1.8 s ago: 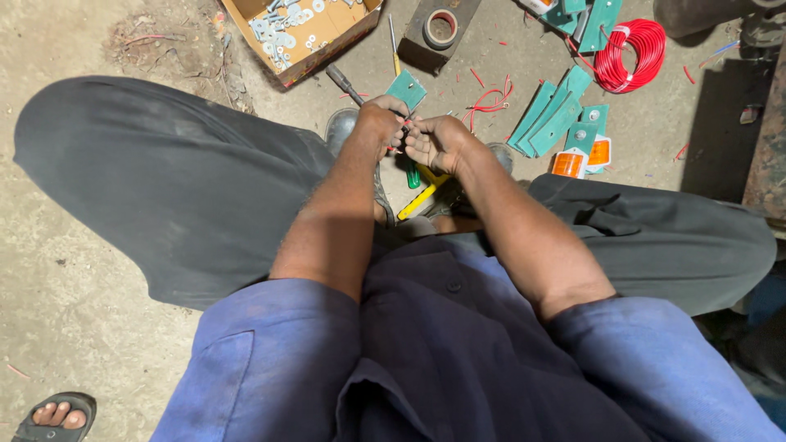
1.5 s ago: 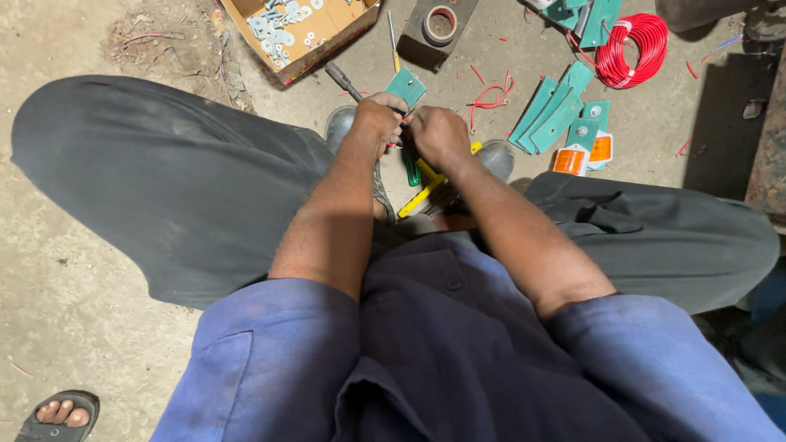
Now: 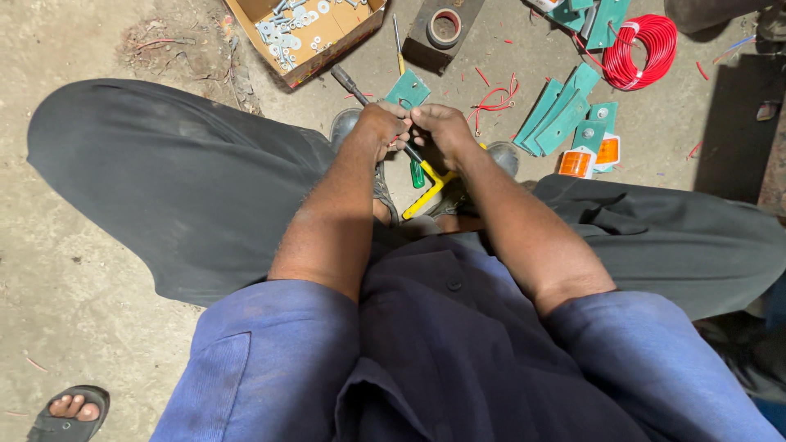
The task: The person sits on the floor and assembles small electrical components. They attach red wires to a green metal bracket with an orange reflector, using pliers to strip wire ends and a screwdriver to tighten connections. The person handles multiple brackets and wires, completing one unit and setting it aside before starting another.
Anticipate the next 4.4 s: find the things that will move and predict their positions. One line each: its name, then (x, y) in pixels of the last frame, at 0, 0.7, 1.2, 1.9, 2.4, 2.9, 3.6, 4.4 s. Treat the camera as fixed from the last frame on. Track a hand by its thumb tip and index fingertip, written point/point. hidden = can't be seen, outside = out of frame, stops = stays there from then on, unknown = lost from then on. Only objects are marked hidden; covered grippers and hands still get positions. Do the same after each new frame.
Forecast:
green bracket with orange reflector and red wire: (407, 93) (396, 104) (384, 111) (368, 119) (376, 93) (379, 86) stops
roll of black electrical tape: (443, 27) (443, 27) (443, 27) (372, 70) (376, 136) stops
left hand: (409, 124)/(411, 117) (383, 136)/(378, 134) (403, 77)/(387, 40) (371, 102)/(341, 82) (372, 157)/(359, 140) (374, 150)/(365, 135) (381, 137)/(363, 129) (387, 134)/(369, 127)
right hand: (413, 110)/(409, 116) (403, 119)/(402, 124) (382, 123)/(381, 131) (368, 130)/(372, 140) (391, 136)/(388, 137) (389, 129)/(396, 130) (398, 116)/(393, 120) (393, 126)/(389, 123)

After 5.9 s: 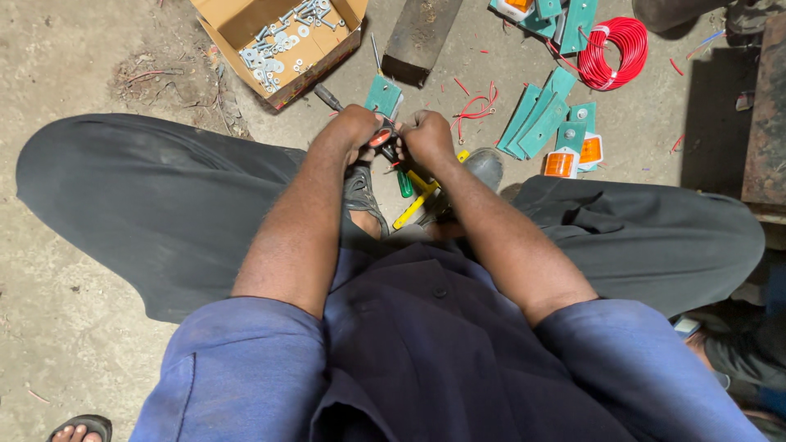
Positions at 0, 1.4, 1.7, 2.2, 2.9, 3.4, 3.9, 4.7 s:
roll of black electrical tape: (379, 138) (376, 135) (390, 120) (384, 143) (394, 114) (384, 131) (374, 147) (397, 128)
left hand: (382, 121)/(384, 134) (384, 111)/(386, 126) (387, 109)/(385, 117) (387, 127)/(388, 139) (391, 108)/(385, 119) (389, 117)/(387, 141) (383, 140)/(376, 149) (398, 122)/(392, 136)
right hand: (397, 126)/(401, 135) (399, 132)/(406, 137) (382, 138)/(391, 140) (396, 125)/(398, 134) (378, 138)/(385, 142) (378, 136)/(382, 150) (396, 135)/(400, 144) (383, 149)/(383, 158)

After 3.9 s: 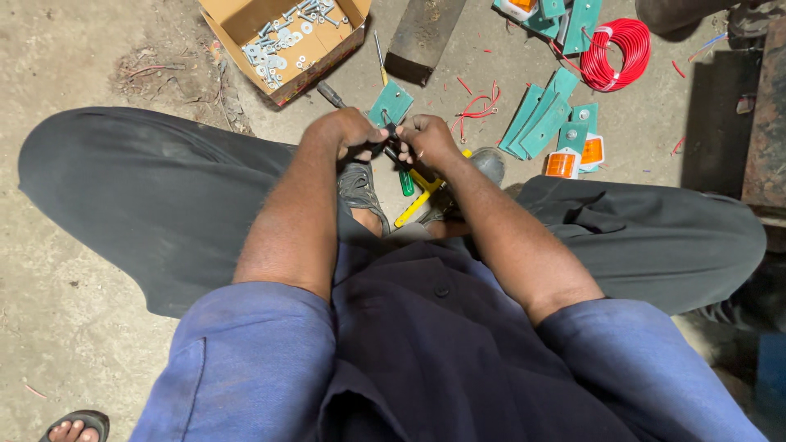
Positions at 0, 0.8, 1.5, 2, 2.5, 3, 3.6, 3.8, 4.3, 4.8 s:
roll of black electrical tape: (376, 141) (399, 122) (396, 131) (386, 150) (380, 151) hidden hidden hidden hidden hidden
left hand: (385, 133)/(377, 143) (401, 115)/(394, 130) (399, 119)/(393, 129) (400, 120)/(395, 142) (398, 137)/(394, 142) (400, 151)/(381, 153) (387, 160)/(372, 149) stops
right hand: (398, 129)/(402, 138) (385, 143)/(385, 151) (383, 149)/(385, 160) (420, 140)/(413, 143) (391, 131)/(393, 131) (391, 133)/(391, 134) (388, 128)/(389, 131) (386, 125)/(386, 130) (386, 121)/(387, 130) (387, 117)/(393, 126)

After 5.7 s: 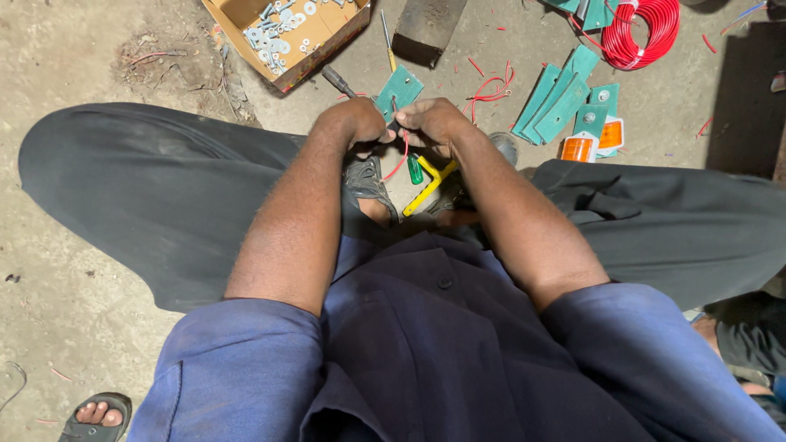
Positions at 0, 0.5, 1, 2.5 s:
green bracket with orange reflector and red wire: (398, 92) (399, 93) (400, 93) (384, 82)
roll of black electrical tape: hidden hidden (389, 143) (426, 34)
left hand: (393, 141)/(372, 133) (400, 138)/(385, 138) (414, 122)/(409, 139) (393, 81)/(371, 49)
right hand: (398, 114)/(395, 118) (400, 112)/(397, 115) (402, 116)/(400, 113) (389, 123)/(393, 135)

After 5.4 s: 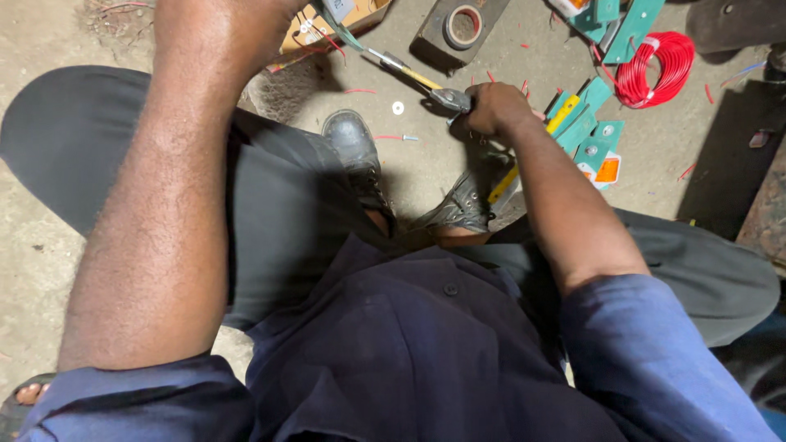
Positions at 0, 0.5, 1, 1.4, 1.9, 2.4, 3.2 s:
yellow T-handle socket wrench: (461, 110) (415, 142) (393, 156) stops
green-handled screwdriver: (424, 81) (406, 114) (389, 169) stops
pink-handled pliers: (457, 102) (440, 161) (424, 163) (410, 176) stops
small bolts and washer: (398, 108) (398, 108) (398, 108) (398, 108) (404, 127) (400, 130) hidden
right hand: (466, 122)/(466, 109) (416, 161)/(413, 158) (405, 132)/(399, 154) (419, 150)/(412, 144) (413, 136)/(418, 131) (403, 140)/(397, 122) (414, 128)/(418, 114)

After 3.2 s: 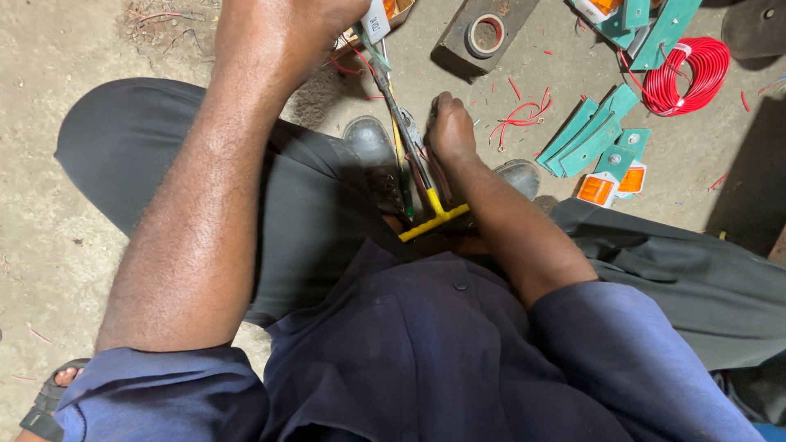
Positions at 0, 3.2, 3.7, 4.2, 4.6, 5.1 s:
green bracket with orange reflector and red wire: (375, 27) outside (427, 29) (425, 101) (457, 124) (443, 120)
yellow T-handle socket wrench: (409, 145) (425, 111) (409, 102) stops
small bolts and washer: hidden hidden (468, 86) (473, 77) (458, 68) (458, 68)
left hand: outside outside outside (431, 52)/(400, 37) (453, 76)/(455, 55) outside
right hand: (433, 117)/(438, 104) (426, 116)/(437, 116) (488, 51)/(459, 57) (498, 48)/(469, 46) (476, 46)/(453, 41) (476, 49)/(460, 48)

